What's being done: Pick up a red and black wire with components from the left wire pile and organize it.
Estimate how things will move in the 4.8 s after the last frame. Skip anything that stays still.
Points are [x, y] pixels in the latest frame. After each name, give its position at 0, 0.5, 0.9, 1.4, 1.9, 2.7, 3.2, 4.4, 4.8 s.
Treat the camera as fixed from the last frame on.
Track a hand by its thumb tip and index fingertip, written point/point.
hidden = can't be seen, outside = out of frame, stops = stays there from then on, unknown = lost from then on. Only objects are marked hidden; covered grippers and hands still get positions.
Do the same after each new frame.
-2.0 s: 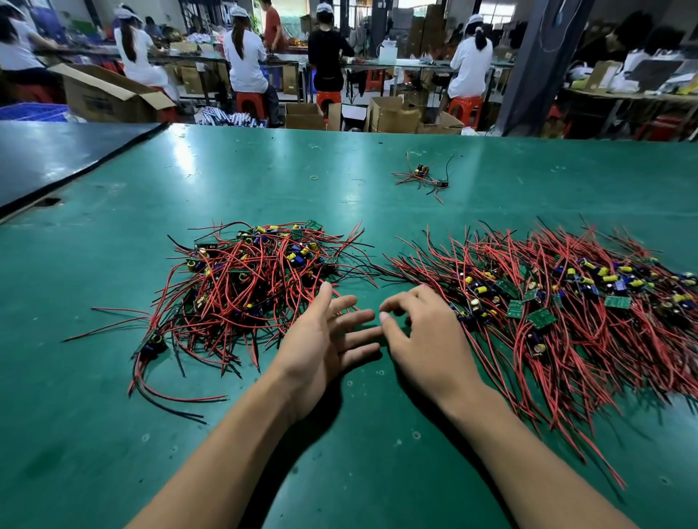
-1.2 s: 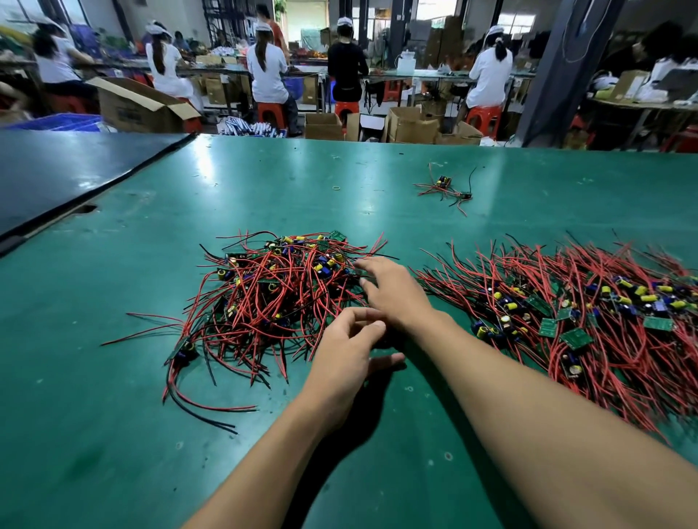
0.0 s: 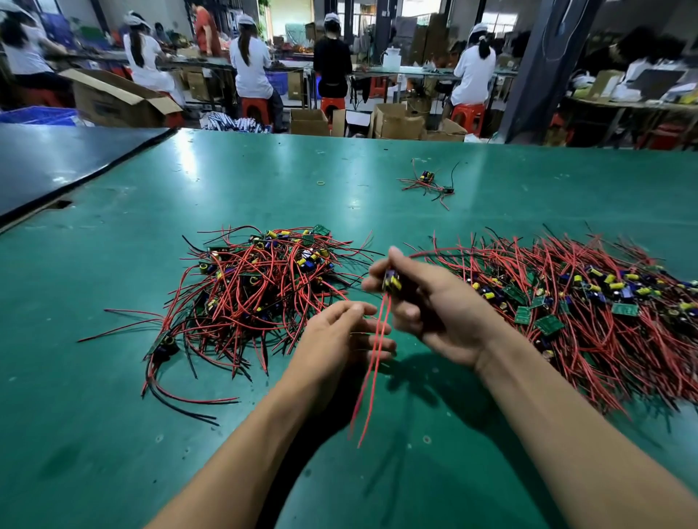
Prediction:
small circuit board with red and black wires: [393, 282] [392, 336] [399, 343] [388, 356] [387, 366] [379, 365] [381, 369] [359, 301] [372, 293]
left hand: [362, 306]/[377, 311] [388, 318]/[390, 314] [392, 341]/[403, 338] [393, 339]/[393, 341] [399, 348]/[396, 351] [393, 347]/[391, 350] [396, 350]/[391, 355] [357, 298]/[361, 284] [371, 310]/[369, 283]
right hand: [390, 252]/[373, 274] [383, 297]/[372, 314] [401, 290]/[389, 312] [379, 298]/[364, 319] [407, 285]/[395, 311] [421, 273]/[391, 300] [412, 282]/[393, 311] [355, 351]/[379, 347] [393, 288]/[394, 307]

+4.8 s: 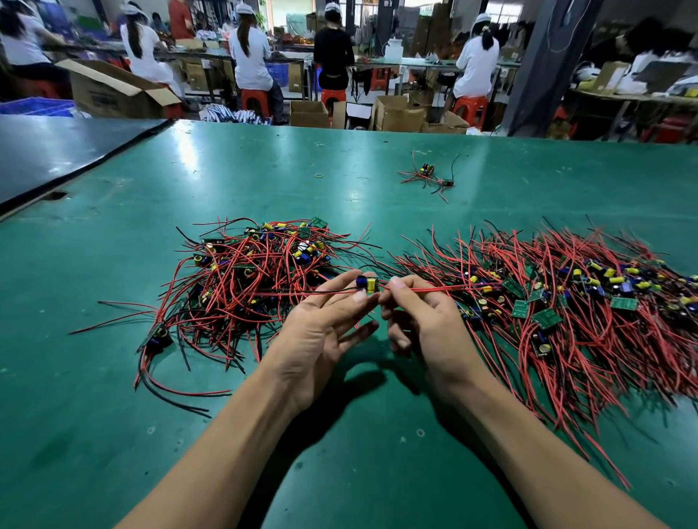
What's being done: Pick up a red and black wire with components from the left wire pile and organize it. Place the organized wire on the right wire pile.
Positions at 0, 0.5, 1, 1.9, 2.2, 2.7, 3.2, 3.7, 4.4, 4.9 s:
small circuit board with red and black wires: [366, 285] [382, 335] [384, 354] [382, 358] [380, 358] [380, 362] [380, 366] [382, 321] hidden hidden
left hand: [366, 301]/[364, 274] [386, 311]/[394, 323] [388, 335]/[396, 336] [397, 341]/[400, 350] [396, 331]/[404, 346] [398, 338]/[401, 355] [403, 343]/[406, 357] [357, 283]/[381, 299] [357, 291]/[383, 317] [348, 293]/[353, 308]
right hand: [389, 279]/[389, 299] [383, 307]/[392, 323] [373, 313]/[380, 311] [403, 278]/[391, 309] [379, 296]/[367, 321] [415, 273]/[403, 303] [435, 265]/[439, 296] [374, 298]/[383, 297] [418, 292]/[424, 279] [334, 263]/[338, 262]

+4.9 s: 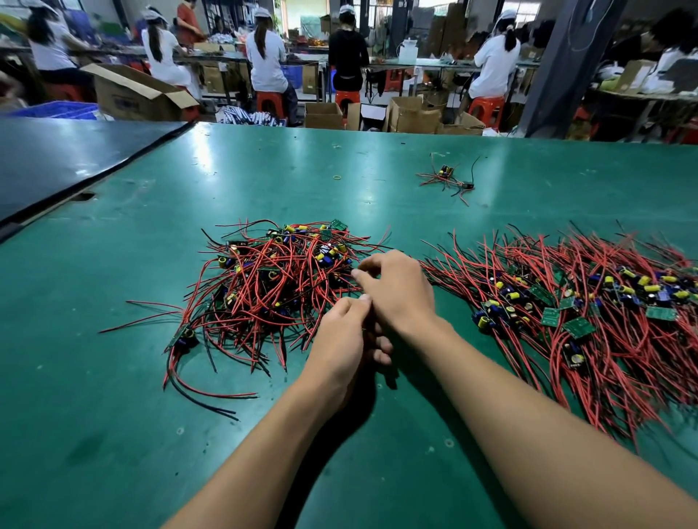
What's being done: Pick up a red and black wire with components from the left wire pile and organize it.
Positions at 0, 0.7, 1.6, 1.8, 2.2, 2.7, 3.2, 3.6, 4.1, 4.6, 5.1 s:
small circuit board with red and black wires: hidden [346, 257] [354, 258] [392, 228] [397, 291] [402, 325] [413, 336] [399, 347] [392, 348] [395, 339] [398, 348]
left hand: [369, 297]/[374, 312] [371, 297]/[380, 316] [372, 301]/[378, 309] [383, 311]/[392, 321] [384, 297]/[399, 299] [403, 308]/[413, 314] [406, 326]/[415, 330] [402, 328]/[410, 331] [400, 328]/[397, 333] [394, 319]/[397, 322] [406, 327]/[410, 333]
right hand: [353, 266]/[356, 264] [343, 256]/[344, 251] [351, 248]/[359, 256] [401, 223]/[397, 228] [403, 298]/[395, 291] [400, 319]/[397, 299] [413, 293]/[414, 296] [406, 302]/[400, 301] [405, 296]/[391, 317] [411, 294]/[407, 306] [415, 283]/[398, 299]

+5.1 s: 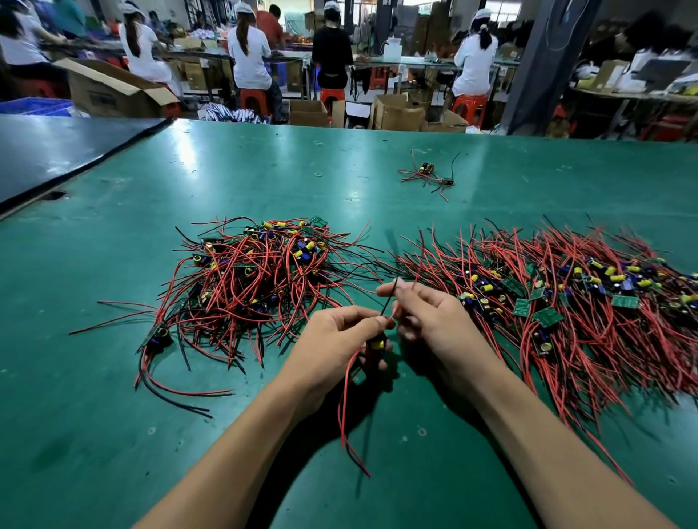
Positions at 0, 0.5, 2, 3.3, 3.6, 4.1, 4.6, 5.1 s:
small circuit board with red and black wires: [377, 342] [376, 358] [372, 356] [360, 351] [362, 350] [364, 357] [362, 354] [362, 334]
left hand: [384, 321]/[388, 327] [396, 336]/[399, 351] [391, 333]/[386, 345] [387, 322]/[392, 344] [390, 325]/[392, 347] [392, 330]/[395, 353] [385, 325]/[395, 343] [366, 302]/[375, 310]
right hand: [393, 278]/[377, 294] [375, 297]/[363, 321] [391, 281]/[370, 310] [385, 283]/[375, 298] [412, 268]/[406, 282] [437, 263]/[440, 285] [443, 260]/[419, 278] [380, 304]/[385, 304]

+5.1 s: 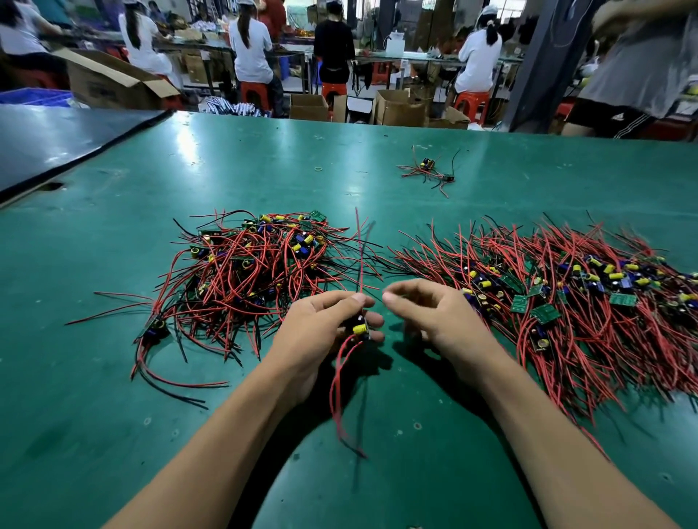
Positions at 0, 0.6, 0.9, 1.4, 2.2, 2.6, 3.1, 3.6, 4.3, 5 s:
small circuit board with red and black wires: [358, 327] [358, 299] [382, 295] [380, 311] [378, 342] [370, 343] [366, 347] [374, 357] stops
left hand: [362, 295]/[372, 303] [349, 278]/[348, 285] [367, 304]/[368, 277] [372, 290]/[393, 295] [387, 321]/[392, 321] [382, 323]/[376, 325] [380, 323]/[387, 327] [392, 334]/[400, 340] [390, 330]/[386, 345] [392, 327]/[396, 342]
right hand: [377, 298]/[382, 298] [349, 302]/[367, 321] [390, 273]/[380, 301] [379, 283]/[360, 292] [374, 298]/[377, 298] [368, 297]/[363, 303] [370, 297]/[369, 303] [412, 272]/[398, 278] [372, 292]/[356, 321] [415, 264]/[409, 273]

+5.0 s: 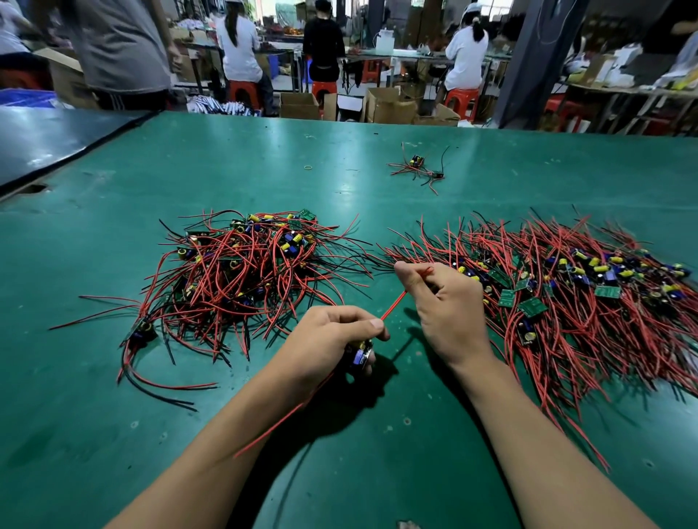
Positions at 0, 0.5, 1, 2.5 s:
small circuit board with red and black wires: [361, 354] [353, 353] [348, 351] [371, 307]
left hand: [380, 324]/[384, 339] [375, 325]/[381, 338] [370, 320]/[378, 325] [343, 291]/[364, 293]
right hand: [403, 261]/[397, 270] [402, 267]/[396, 285] [358, 296]/[346, 298] [353, 308]/[359, 294]

